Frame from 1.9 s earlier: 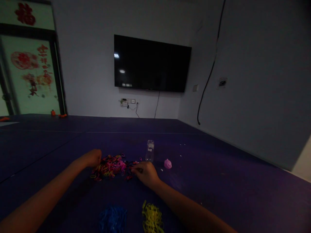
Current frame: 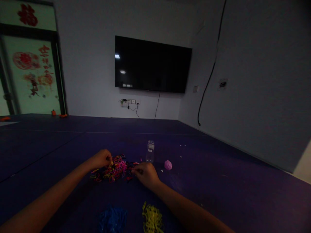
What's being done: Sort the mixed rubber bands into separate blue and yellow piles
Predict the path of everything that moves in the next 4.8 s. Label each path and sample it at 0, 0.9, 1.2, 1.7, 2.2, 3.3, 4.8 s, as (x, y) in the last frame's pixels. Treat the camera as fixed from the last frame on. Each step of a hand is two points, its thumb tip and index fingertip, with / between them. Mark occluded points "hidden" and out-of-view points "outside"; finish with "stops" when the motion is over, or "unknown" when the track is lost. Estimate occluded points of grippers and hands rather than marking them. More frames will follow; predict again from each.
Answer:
small bunch of yellow rubber bands: (110, 164) (108, 162) (112, 162) (114, 165) (114, 163) (133, 170) (154, 209)
left hand: (109, 164)/(111, 168) (106, 162)/(108, 166) (110, 163)/(114, 165) (113, 166)/(112, 172) (111, 163)/(114, 167) (134, 171)/(135, 173) (154, 208)/(166, 206)

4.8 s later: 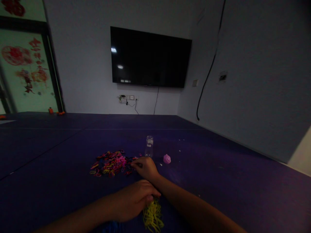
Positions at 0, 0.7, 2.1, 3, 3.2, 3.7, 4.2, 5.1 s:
small bunch of yellow rubber bands: hidden hidden hidden (117, 158) (117, 157) (118, 163) (119, 164) (116, 163)
left hand: (153, 200)/(165, 198) (107, 170)/(105, 171) (112, 172)/(113, 174) (113, 162)/(115, 165) (114, 160)/(115, 163) (116, 165)/(117, 167) (116, 166)/(119, 169) (112, 165)/(117, 171)

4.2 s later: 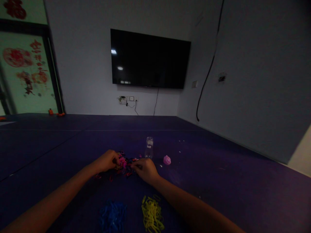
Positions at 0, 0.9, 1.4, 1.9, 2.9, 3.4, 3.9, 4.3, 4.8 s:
small bunch of yellow rubber bands: (119, 166) (116, 164) (117, 163) (125, 173) (152, 204) (152, 204) hidden hidden hidden
left hand: (116, 167)/(119, 171) (112, 167)/(117, 172) (114, 166)/(117, 168) (111, 172)/(114, 175) (147, 201)/(156, 207) (150, 205)/(157, 205) (135, 159)/(136, 160) (92, 164)/(92, 168) (98, 172)/(96, 176)

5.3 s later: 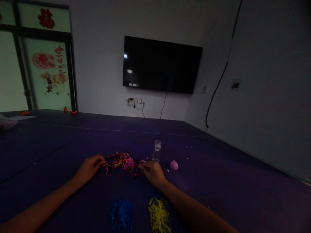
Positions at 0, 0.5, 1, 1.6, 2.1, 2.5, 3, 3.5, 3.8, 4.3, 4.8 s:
left hand: (105, 162)/(104, 166) (105, 165)/(109, 166) (108, 159)/(111, 159) (112, 157)/(116, 158) (115, 160)/(116, 164) (113, 161)/(115, 163) (112, 157)/(114, 159) (109, 155)/(112, 157) (108, 155)/(111, 157) (109, 155)/(111, 157) (109, 153)/(109, 154)

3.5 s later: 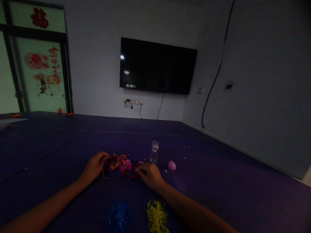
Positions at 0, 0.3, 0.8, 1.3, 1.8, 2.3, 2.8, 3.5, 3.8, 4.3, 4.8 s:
small bunch of yellow rubber bands: hidden hidden hidden hidden hidden (106, 161) (106, 158) (105, 158) (107, 157) (106, 156) (116, 166)
left hand: (106, 158)/(109, 159) (105, 157)/(108, 159) (106, 157)/(108, 159) (105, 155)/(106, 156) (107, 156)/(106, 159) (107, 160)/(107, 163) (108, 158)/(108, 161) (109, 157)/(104, 163) (108, 156)/(108, 161) (108, 155)/(108, 160) (117, 167)/(118, 169)

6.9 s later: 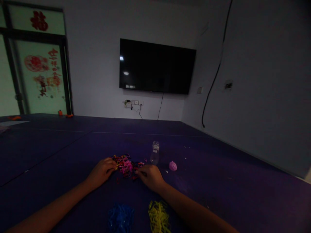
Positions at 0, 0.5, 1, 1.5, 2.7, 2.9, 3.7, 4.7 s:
small bunch of yellow rubber bands: (116, 167) (118, 166) (128, 175) (128, 176) (142, 197) (156, 210) hidden hidden
left hand: (116, 168)/(119, 172) (118, 167)/(123, 167) (130, 175)/(133, 178) (130, 177)/(132, 181) (141, 196)/(150, 198) (153, 213)/(164, 218) (116, 167)/(115, 168) (111, 165)/(112, 168)
right hand: (138, 173)/(136, 175) (137, 172)/(136, 175) (136, 174)/(132, 167) (133, 179)/(130, 180) (139, 169)/(134, 166) (138, 168)/(133, 166) (139, 170)/(133, 166) (140, 170)/(134, 169)

